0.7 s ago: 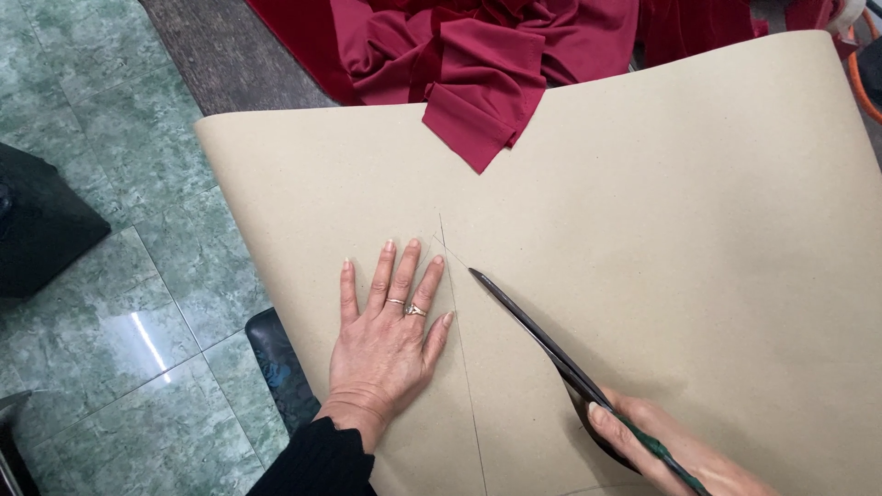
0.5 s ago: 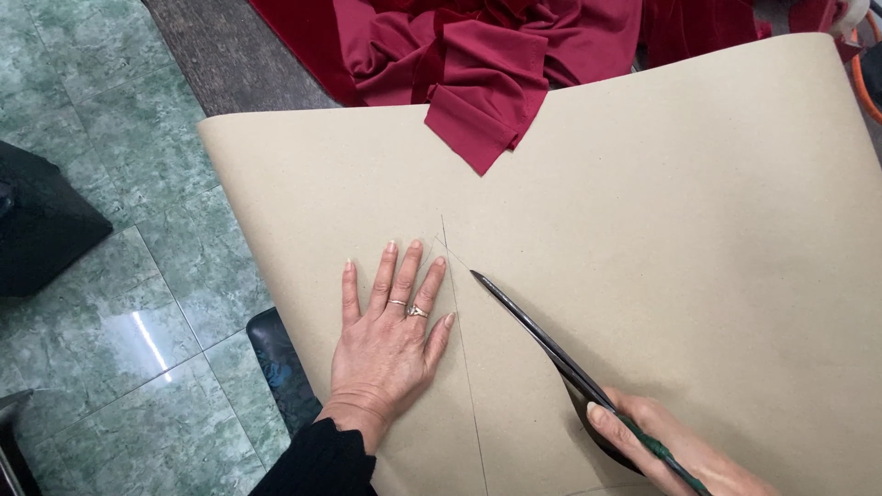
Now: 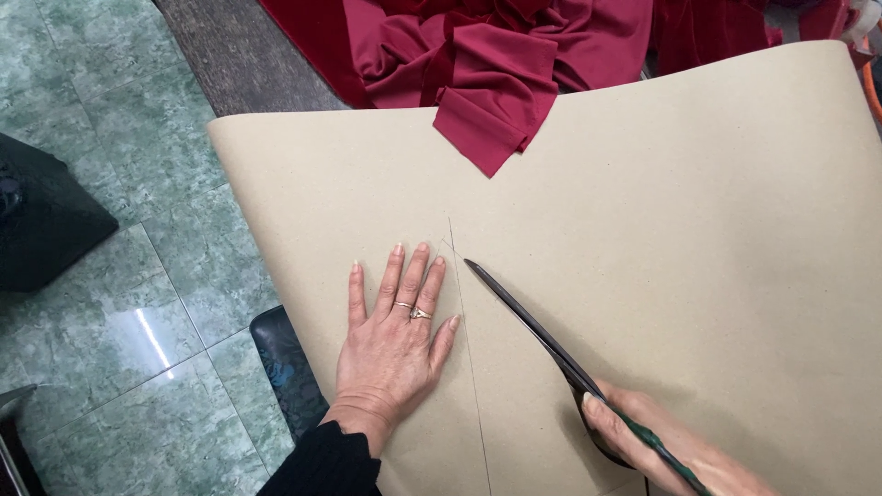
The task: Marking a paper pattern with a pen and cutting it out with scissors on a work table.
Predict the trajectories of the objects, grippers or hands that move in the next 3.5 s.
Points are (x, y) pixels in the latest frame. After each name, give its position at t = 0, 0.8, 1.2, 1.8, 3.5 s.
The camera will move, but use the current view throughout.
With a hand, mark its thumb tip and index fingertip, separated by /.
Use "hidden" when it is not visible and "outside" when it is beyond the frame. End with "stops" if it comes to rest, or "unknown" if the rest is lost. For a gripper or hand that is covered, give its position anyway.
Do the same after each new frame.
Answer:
large black scissors with green handle: (582, 382) (571, 364) (565, 353) (563, 342) outside
left hand: (457, 321)/(441, 258) (458, 320)/(440, 255) (458, 318)/(438, 253) (465, 318)/(443, 252) (378, 302)/(346, 242)
right hand: (557, 406)/(556, 389) (534, 384)/(556, 386) (530, 370)/(563, 381) (505, 357)/(557, 384) outside

